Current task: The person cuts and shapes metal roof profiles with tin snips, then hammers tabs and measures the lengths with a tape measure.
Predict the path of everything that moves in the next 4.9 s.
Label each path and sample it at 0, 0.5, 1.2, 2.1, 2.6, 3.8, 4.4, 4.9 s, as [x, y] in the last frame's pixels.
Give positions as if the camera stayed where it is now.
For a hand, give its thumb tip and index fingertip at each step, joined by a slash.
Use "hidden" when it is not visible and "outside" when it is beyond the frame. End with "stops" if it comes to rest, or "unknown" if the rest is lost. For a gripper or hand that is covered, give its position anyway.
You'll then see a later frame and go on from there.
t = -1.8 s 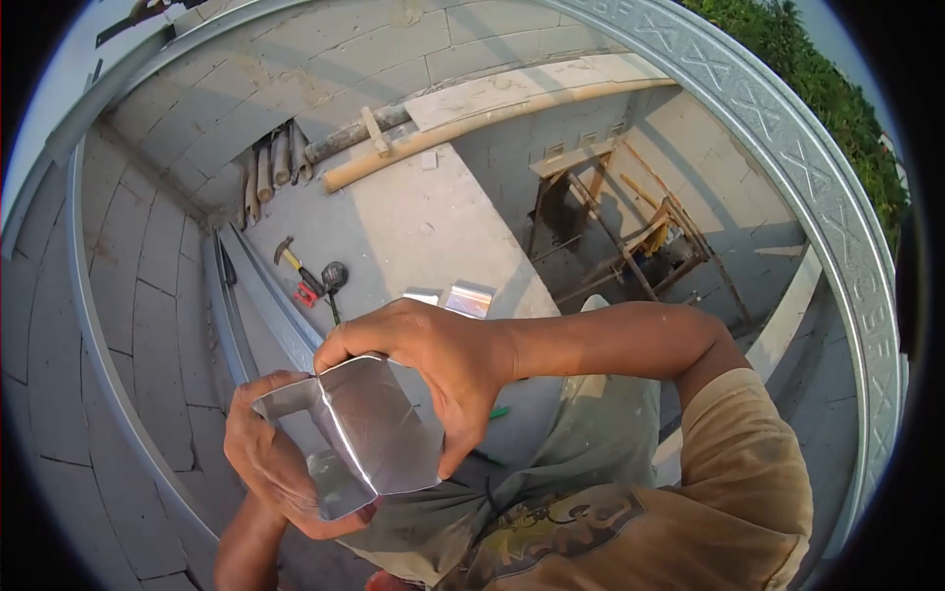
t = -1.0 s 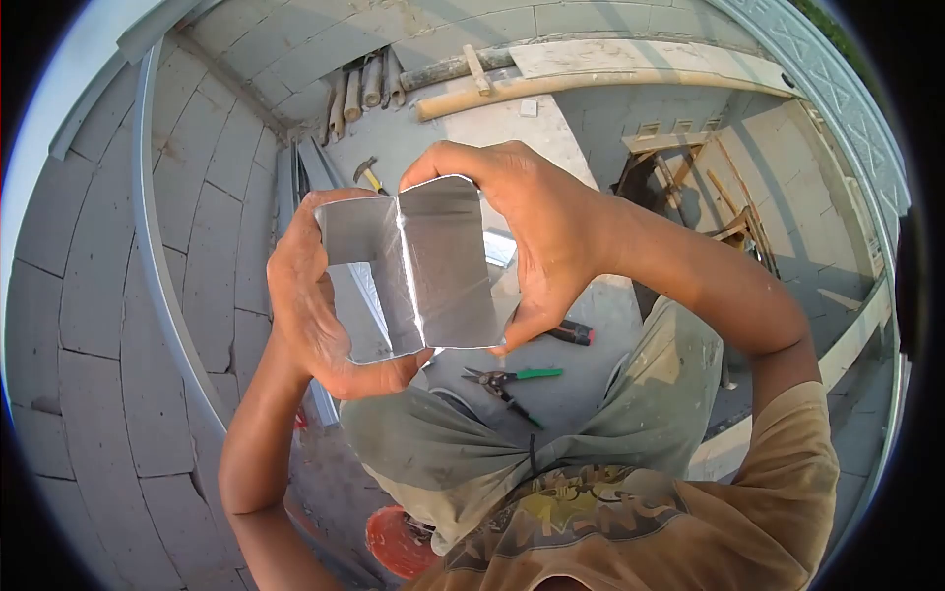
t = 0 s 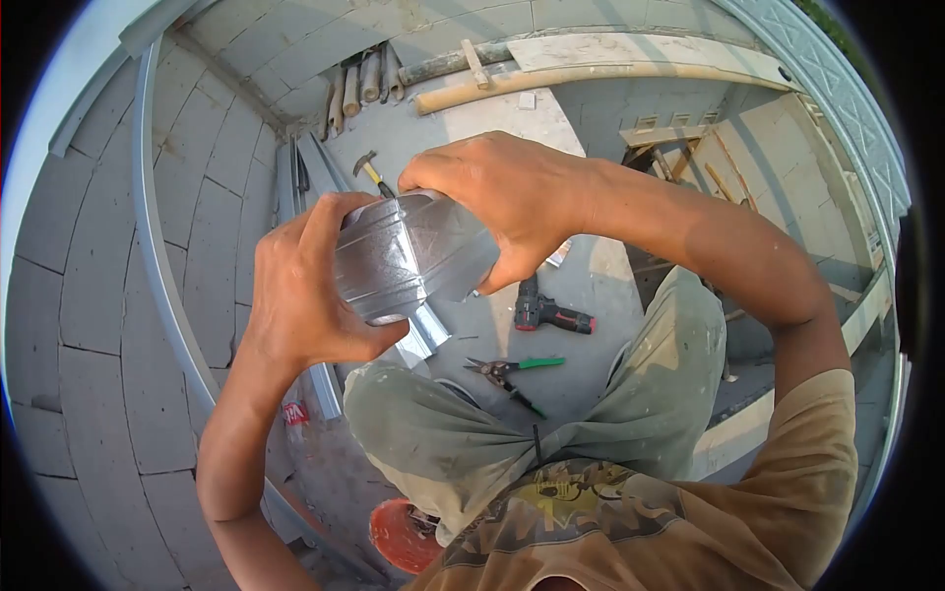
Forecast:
yellow-handled claw hammer: [378, 179] [378, 179] [378, 179] [378, 179] hidden [367, 179] [434, 208] [432, 202]
short metal profile piece: [375, 263] [424, 284] [385, 261] [425, 311] [364, 298] [387, 316] [449, 215] [449, 216]
short metal profile piece: [447, 245] [468, 276] [457, 248] [465, 297] [508, 207] hidden [497, 207] [497, 207]
left hand: [378, 310]/[361, 203] [418, 330]/[413, 249] [419, 305]/[383, 208] [428, 346]/[414, 268] [379, 301]/[349, 265] [398, 326]/[379, 301] [454, 227]/[439, 202] [453, 235]/[440, 209]
right hand: [486, 277]/[417, 195] [517, 300]/[464, 233] [492, 272]/[426, 200] [513, 303]/[453, 246] [504, 238]/[514, 188] [374, 190]/[385, 181] [487, 233]/[493, 243] [468, 230]/[480, 235]

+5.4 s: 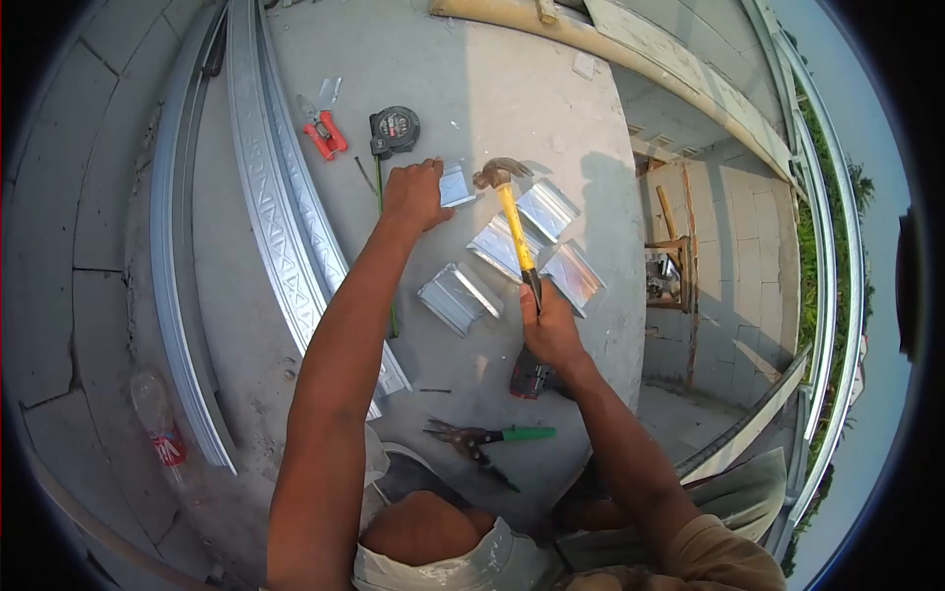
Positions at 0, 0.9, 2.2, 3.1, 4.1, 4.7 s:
yellow-handled claw hammer: [520, 239] [643, 280] [611, 250] [637, 266] [626, 273] [671, 292]
short metal profile piece: [548, 210] [555, 218] [535, 195] [555, 215] [545, 204] [538, 203]
short metal profile piece: [573, 276] [573, 276] [573, 276] [573, 276] [573, 276] [586, 291]
left hand: [450, 215]/[437, 162] [530, 204]/[523, 205] [527, 224]/[524, 178] [536, 241]/[562, 195] [541, 237]/[547, 186] [574, 306]/[608, 262]
right hand: [530, 284]/[534, 295] [635, 309]/[624, 324] [601, 291]/[596, 307] [625, 305]/[615, 321] [609, 316]/[602, 332] [654, 322]/[639, 338]

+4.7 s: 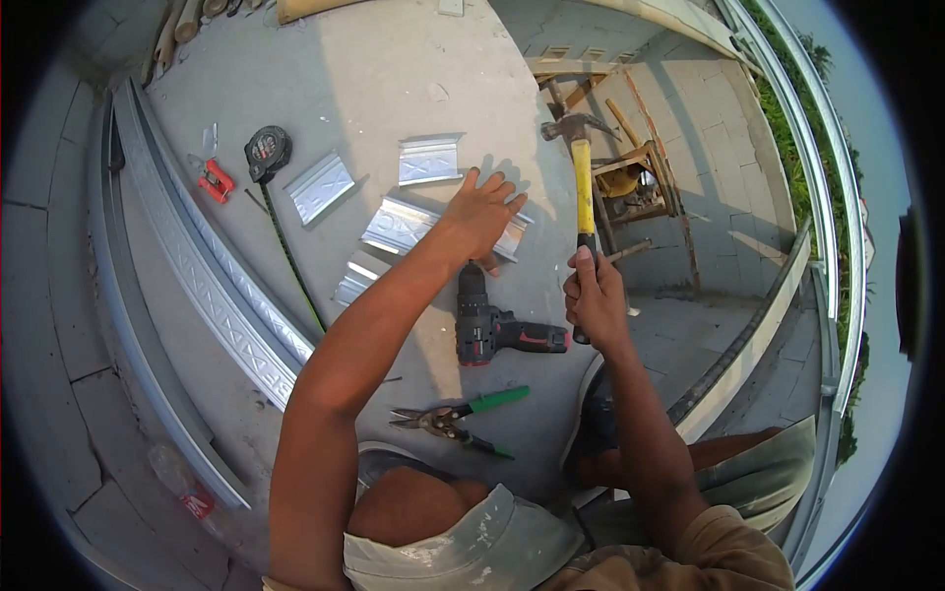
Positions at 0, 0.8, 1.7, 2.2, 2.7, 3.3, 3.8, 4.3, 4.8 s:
yellow-handled claw hammer: [585, 207] [601, 206] [596, 248] [541, 237] [461, 275] [499, 238] [429, 99] [414, 121] [448, 139]
short metal profile piece: [506, 233] [522, 196] [522, 196] [480, 201] stops
short metal profile piece: [366, 272] [366, 272] [366, 272] [366, 272] [324, 289] [331, 127] [360, 127] stops
left hand: [495, 254]/[518, 195] [513, 223]/[499, 188] [505, 219]/[500, 191] [370, 265]/[308, 267] [381, 311]/[340, 282] [377, 151]/[373, 130] [379, 156]/[347, 125] [379, 152]/[349, 125] [382, 152]/[348, 133]
right hand: [581, 247]/[572, 269] [593, 251]/[587, 269] [582, 290]/[577, 309] [546, 282]/[537, 303] [481, 332]/[487, 343] [503, 294]/[506, 311] [438, 140]/[452, 173] [425, 140]/[445, 161] [452, 178]/[466, 199]

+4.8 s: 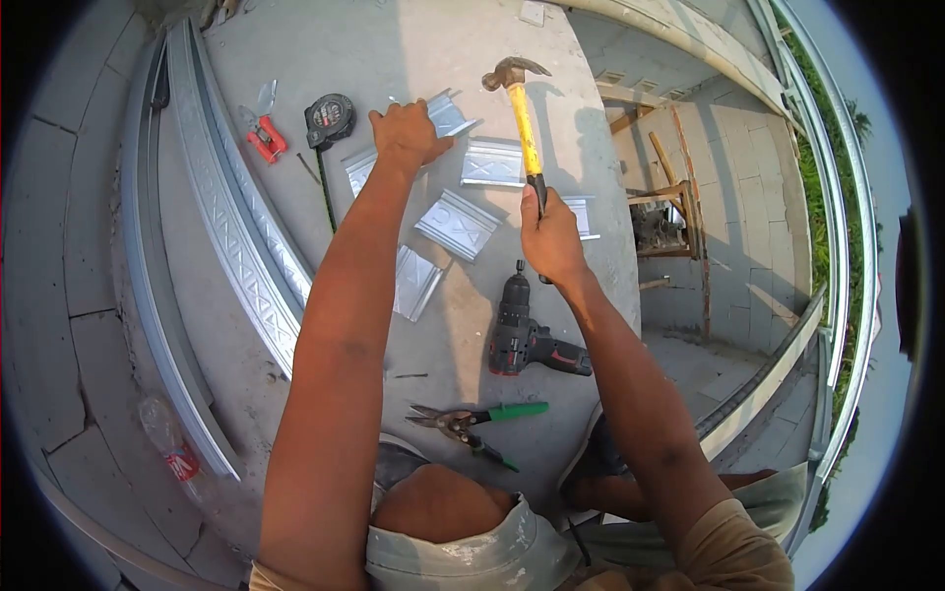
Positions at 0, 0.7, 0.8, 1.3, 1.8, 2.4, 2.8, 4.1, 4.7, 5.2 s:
yellow-handled claw hammer: [529, 148] [552, 176] [541, 164] [490, 123] [504, 192] [522, 234] [548, 256] [540, 260] [521, 253] [535, 268]
short metal profile piece: [360, 171] [360, 171] [360, 171] [360, 171] [360, 171] [396, 183] [378, 176] stops
short metal profile piece: [444, 115] [446, 130] [440, 126] [439, 123] [437, 124] [424, 119] stops
left hand: [450, 145]/[418, 118] [422, 150]/[459, 104] [418, 160]/[436, 104] [444, 162]/[428, 113] [440, 156]/[429, 105] [381, 215]/[385, 157] [444, 264]/[476, 198] [450, 262]/[443, 205] [444, 256]/[441, 210] [446, 239]/[432, 194]
right hand: [527, 188]/[533, 211] [562, 213]/[561, 243] [549, 196]/[550, 228] [494, 164]/[507, 190] [507, 227]/[520, 249] [533, 282]/[535, 310] [553, 304]/[549, 328] [546, 316]/[550, 335] [524, 301]/[534, 314] [530, 329]/[537, 339]

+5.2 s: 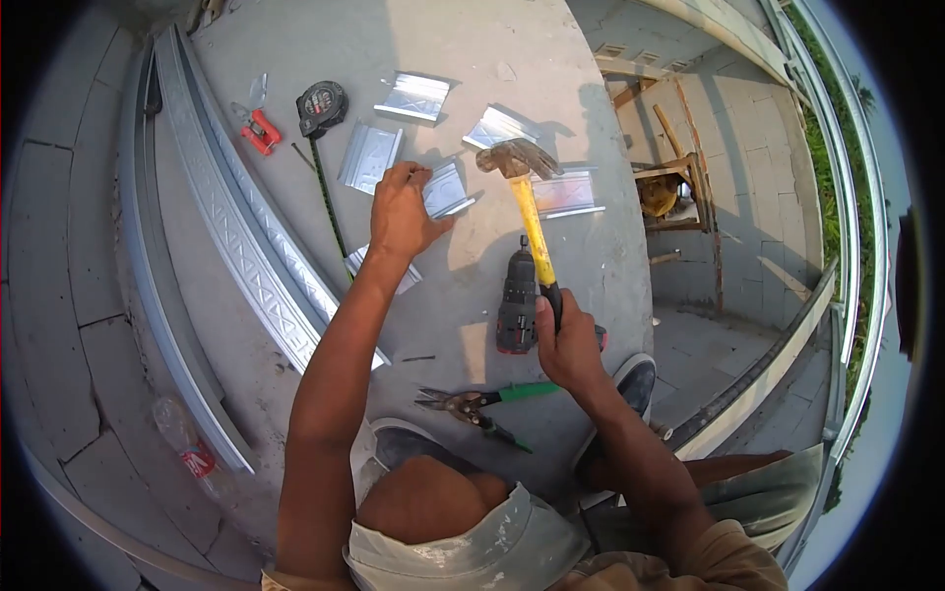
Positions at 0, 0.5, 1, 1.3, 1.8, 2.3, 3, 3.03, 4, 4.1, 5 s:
yellow-handled claw hammer: [537, 242] [583, 226] [556, 215] [553, 225] [533, 236] [534, 255] [567, 234] [563, 235] [468, 258] [463, 271] [480, 298]
short metal profile piece: [442, 192] [476, 237] [446, 211] [447, 212] [447, 210] [447, 192] [466, 211] stops
left hand: [445, 218]/[428, 173] [447, 251]/[492, 195] [438, 249]/[435, 185] [440, 245]/[436, 183] [443, 241]/[433, 183] [447, 223]/[427, 167] [399, 217]/[359, 172] [398, 232]/[347, 194] [417, 303]/[378, 259] [415, 303]/[377, 258] [408, 287]/[365, 249]
right hand: [534, 305]/[543, 316] [582, 274]/[577, 299] [549, 281]/[552, 298] [549, 281]/[558, 295] [540, 291]/[555, 298] [532, 308]/[542, 316] [574, 281]/[570, 310] [569, 284]/[567, 312] [491, 330]/[509, 331] [481, 333]/[498, 327] [492, 352]/[507, 350]

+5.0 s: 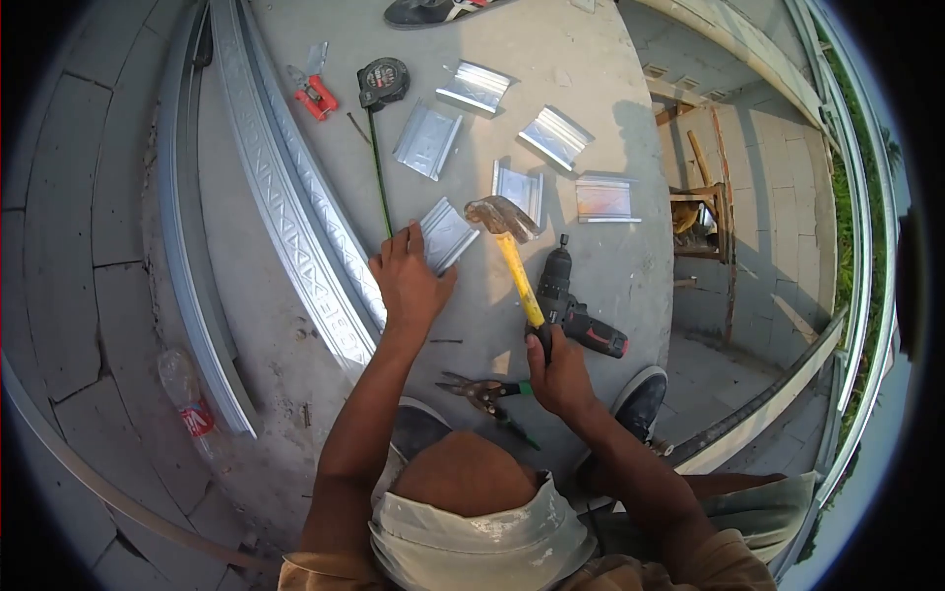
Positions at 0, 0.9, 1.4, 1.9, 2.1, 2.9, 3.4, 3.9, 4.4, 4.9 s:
yellow-handled claw hammer: [521, 287] [526, 259] [517, 270] [527, 311] [530, 302] [548, 241] [528, 221] [482, 205] [516, 229] [577, 143]
short metal profile piece: [428, 142] [428, 142] [428, 142] [428, 142] [428, 142] [440, 203] [444, 191] [442, 192] [443, 191] [434, 211]
short metal profile piece: [444, 236] [440, 253] [447, 247] [450, 246] [452, 251] [452, 291] stops
left hand: [449, 268]/[412, 225] [431, 287]/[430, 232] [449, 274]/[432, 227] [449, 272]/[432, 225] [447, 274]/[431, 226] [426, 186]/[389, 142] [453, 222]/[418, 174] [450, 224]/[419, 170] [445, 227]/[417, 173] [434, 246]/[371, 188]
right hand: [526, 340]/[539, 341] [544, 323]/[551, 332] [521, 324]/[539, 323] [531, 365]/[540, 356] [536, 358]/[544, 354] [554, 304]/[554, 319] [544, 285]/[556, 304] [502, 251]/[517, 259] [524, 287]/[538, 297] [564, 171]/[581, 184]

